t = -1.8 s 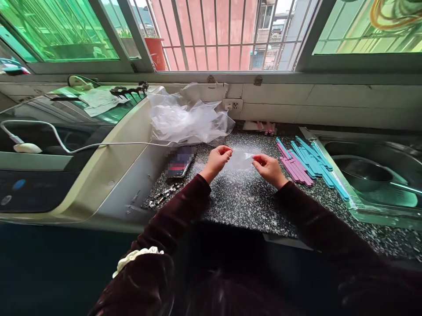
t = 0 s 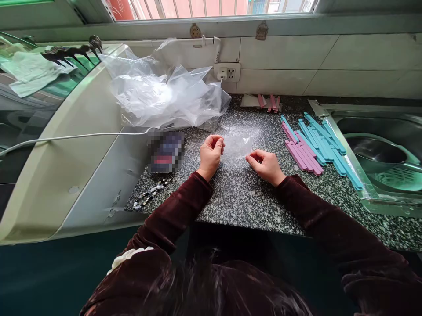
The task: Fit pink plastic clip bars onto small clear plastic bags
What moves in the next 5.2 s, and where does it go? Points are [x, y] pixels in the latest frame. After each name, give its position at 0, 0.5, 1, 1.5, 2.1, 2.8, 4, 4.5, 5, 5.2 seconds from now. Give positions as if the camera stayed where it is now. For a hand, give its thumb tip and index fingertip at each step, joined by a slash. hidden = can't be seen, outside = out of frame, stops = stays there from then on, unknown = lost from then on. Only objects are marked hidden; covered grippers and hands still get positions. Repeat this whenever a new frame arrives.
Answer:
small clear plastic bag: [236, 150] [243, 140] [245, 142] [243, 144] [244, 145] [244, 151] [245, 161] [245, 168] [242, 164] [245, 167]
left hand: [224, 137]/[222, 141] [232, 140]/[232, 142] [235, 145]/[231, 152] [234, 144]/[229, 151] [238, 149]/[233, 154] [236, 147]/[229, 153] [237, 150]/[236, 155] [247, 160]/[242, 161] [240, 149]/[235, 153] [242, 157]/[236, 161]
right hand: [245, 157]/[248, 161] [254, 151]/[256, 158] [253, 150]/[254, 157] [252, 153]/[255, 156] [253, 150]/[258, 154] [260, 151]/[257, 154] [255, 151]/[257, 155] [247, 159]/[252, 163] [249, 157]/[253, 162] [251, 157]/[256, 162]

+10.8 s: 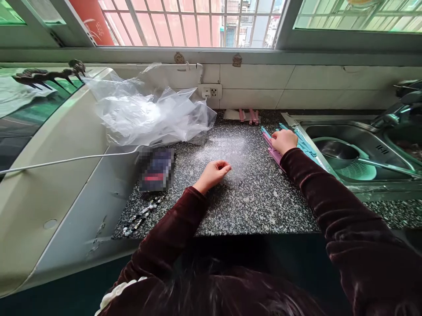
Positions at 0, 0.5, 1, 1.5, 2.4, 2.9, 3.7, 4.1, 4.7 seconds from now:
small clear plastic bag: [234, 173] [232, 171] [229, 170] [228, 173] [226, 173] [224, 171] [227, 175] stops
pink hinged clip bar: [270, 143] [265, 142] [259, 139] [238, 158] [234, 160] [232, 160] [238, 161] stops
left hand: [231, 167]/[230, 171] [230, 165]/[228, 169] [227, 164]/[230, 164] [227, 165]/[231, 163] [225, 157]/[228, 162] [223, 155]/[223, 164] [227, 158]/[229, 166] stops
right hand: [271, 138]/[270, 139] [263, 141]/[267, 139] [258, 139]/[260, 140] [240, 159]/[241, 159] [236, 164]/[233, 161] [257, 151]/[252, 151] [241, 166]/[240, 164] stops

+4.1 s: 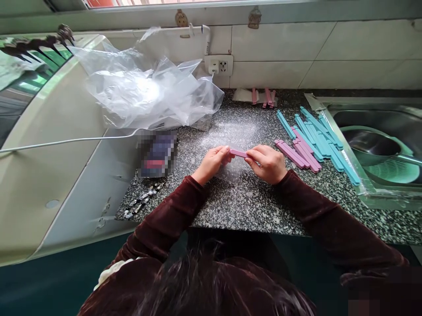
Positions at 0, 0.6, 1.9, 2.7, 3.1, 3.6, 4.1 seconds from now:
small clear plastic bag: [231, 168] [232, 169] [232, 169] [230, 164] [226, 159] stops
pink hinged clip bar: [241, 154] [241, 153] [241, 153] [246, 151] [253, 144] stops
left hand: [232, 145]/[232, 158] [231, 145]/[232, 159] [229, 146]/[231, 154] [227, 143]/[230, 153] [218, 140]/[224, 147] [215, 136]/[220, 145] [215, 136]/[218, 145]
right hand: [246, 157]/[245, 155] [247, 156]/[245, 154] [247, 156]/[245, 154] [259, 145]/[258, 144] [270, 139]/[269, 137] [271, 138]/[271, 136] [270, 139]/[268, 138]

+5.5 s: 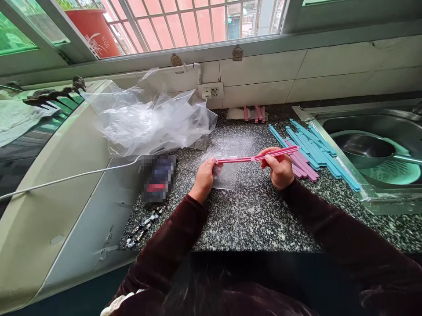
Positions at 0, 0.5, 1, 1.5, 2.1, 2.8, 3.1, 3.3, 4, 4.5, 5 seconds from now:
pink hinged clip bar: [251, 159] [251, 159] [252, 159] [256, 154] [246, 164] [242, 167] [242, 166] [243, 165] [238, 167] [235, 167] [231, 167]
left hand: [213, 157]/[219, 165] [214, 156]/[219, 165] [217, 156]/[220, 166] [225, 163]/[225, 167] [229, 165]/[230, 170] [225, 162]/[221, 168] [224, 162]/[222, 167] [224, 163]/[223, 167] [226, 164]/[228, 170] stops
right hand: [264, 155]/[262, 155] [263, 155]/[260, 155] [256, 158]/[255, 156] [256, 154]/[259, 153] [246, 165]/[248, 163] [244, 170]/[246, 163] [248, 167]/[249, 164] [249, 167]/[250, 165] [248, 169]/[250, 167] [246, 171]/[243, 167] [244, 172]/[241, 168]

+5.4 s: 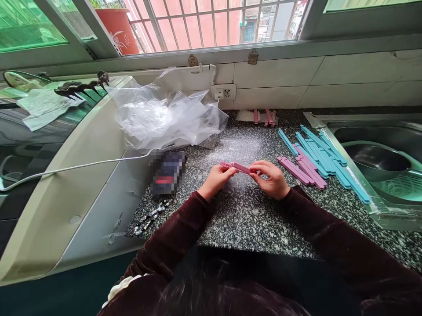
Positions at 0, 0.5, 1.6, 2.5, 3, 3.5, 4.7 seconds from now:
small clear plastic bag: [238, 179] [238, 178] [238, 179] [238, 180] [243, 172] [240, 176] [238, 177]
pink hinged clip bar: [239, 168] [241, 167] [241, 170] [241, 171] [247, 161] [243, 165] [238, 164]
left hand: [240, 168]/[237, 174] [236, 167]/[233, 170] [239, 167]/[235, 170] [237, 167]/[234, 171] [238, 171]/[235, 175] [239, 172]/[233, 170] [234, 164]/[228, 167]

